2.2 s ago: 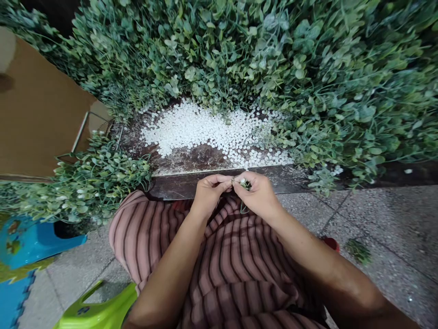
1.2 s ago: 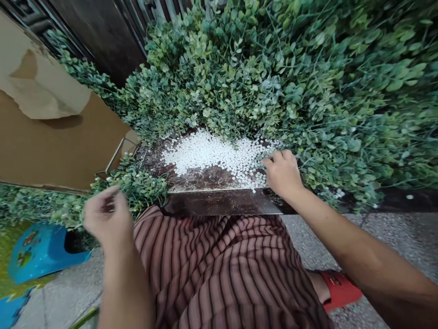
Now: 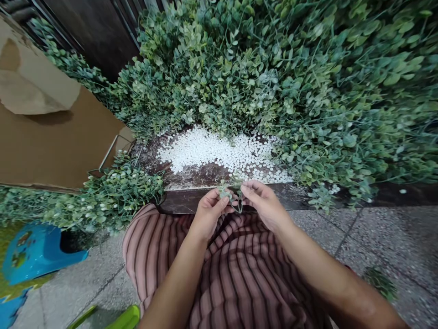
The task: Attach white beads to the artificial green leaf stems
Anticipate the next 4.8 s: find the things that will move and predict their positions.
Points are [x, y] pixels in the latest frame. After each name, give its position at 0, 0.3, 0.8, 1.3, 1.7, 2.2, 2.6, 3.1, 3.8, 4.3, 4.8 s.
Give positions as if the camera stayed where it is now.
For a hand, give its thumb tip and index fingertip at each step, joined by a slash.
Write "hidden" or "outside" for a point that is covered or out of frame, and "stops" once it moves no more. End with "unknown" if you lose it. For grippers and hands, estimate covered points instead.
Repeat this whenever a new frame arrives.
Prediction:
green artificial leaf sprig: [232, 194] [236, 191] [237, 194] [236, 196] [237, 198] [241, 200] [245, 200] [259, 211] [249, 215] [247, 207] [247, 207]
left hand: [233, 198]/[231, 196] [241, 202]/[236, 197] [249, 203]/[241, 200] [245, 201]/[240, 202] [244, 200]/[237, 204] [246, 199]/[237, 202] [249, 205]/[241, 206] [235, 204]/[240, 199] [240, 201]/[238, 197] [241, 207]/[239, 202] [240, 207]/[243, 203]
right hand: [240, 187]/[241, 188] [239, 189]/[243, 190] [241, 187]/[241, 182] [236, 196]/[242, 190] [241, 190]/[245, 188] [256, 182]/[248, 186] [266, 177]/[253, 183] [268, 194]/[260, 196] [246, 206]/[245, 210] [247, 208]/[247, 213] [248, 208]/[251, 214]

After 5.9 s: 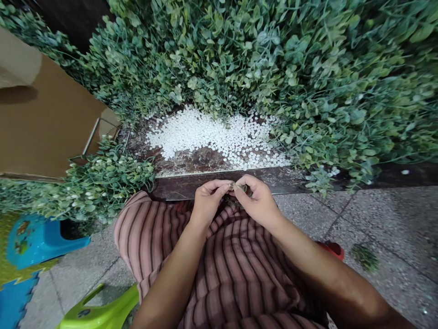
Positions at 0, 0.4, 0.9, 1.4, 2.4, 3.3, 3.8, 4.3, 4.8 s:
right hand: [236, 188]/[237, 194] [234, 186]/[234, 192] [232, 184]/[233, 190] [232, 184]/[233, 189] [228, 218]/[215, 221] [245, 176]/[240, 180] [244, 175]/[244, 184] [236, 182]/[232, 186] [235, 184]/[232, 186]

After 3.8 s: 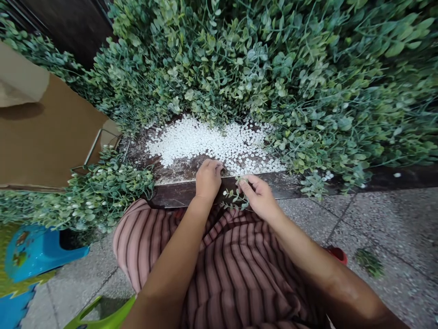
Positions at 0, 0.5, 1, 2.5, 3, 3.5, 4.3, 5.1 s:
green artificial leaf sprig: [236, 196] [231, 198] [231, 201] hidden [200, 263] [220, 227] [226, 216] [227, 216]
left hand: [219, 167]/[222, 168] [227, 185]/[227, 184] [225, 190]/[225, 186] unknown
right hand: [239, 181]/[239, 190] [231, 188]/[228, 193] [230, 190]/[227, 192] unknown

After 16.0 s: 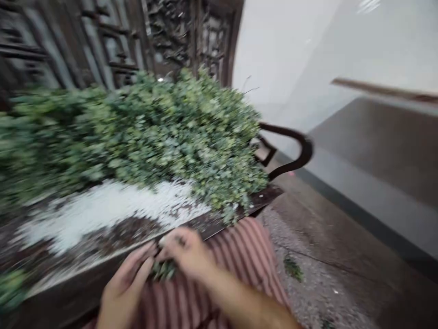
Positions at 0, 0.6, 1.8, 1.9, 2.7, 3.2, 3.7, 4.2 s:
green artificial leaf sprig: [165, 265] [165, 249] [167, 245] [173, 241] [183, 244] [175, 255] [174, 258] [175, 260]
left hand: [144, 263]/[144, 249] [155, 258]/[153, 240] [171, 246]/[168, 250] [173, 241]/[172, 244] [163, 228]/[162, 227] [161, 247]/[158, 246] [161, 251]/[160, 248] [162, 255]/[159, 252]
right hand: [158, 243]/[162, 251] [168, 225]/[171, 230] [162, 249]/[160, 247] [170, 239]/[168, 242] [172, 235]/[174, 242] [163, 251]/[164, 256] [163, 253]/[165, 260] [164, 254]/[167, 261]

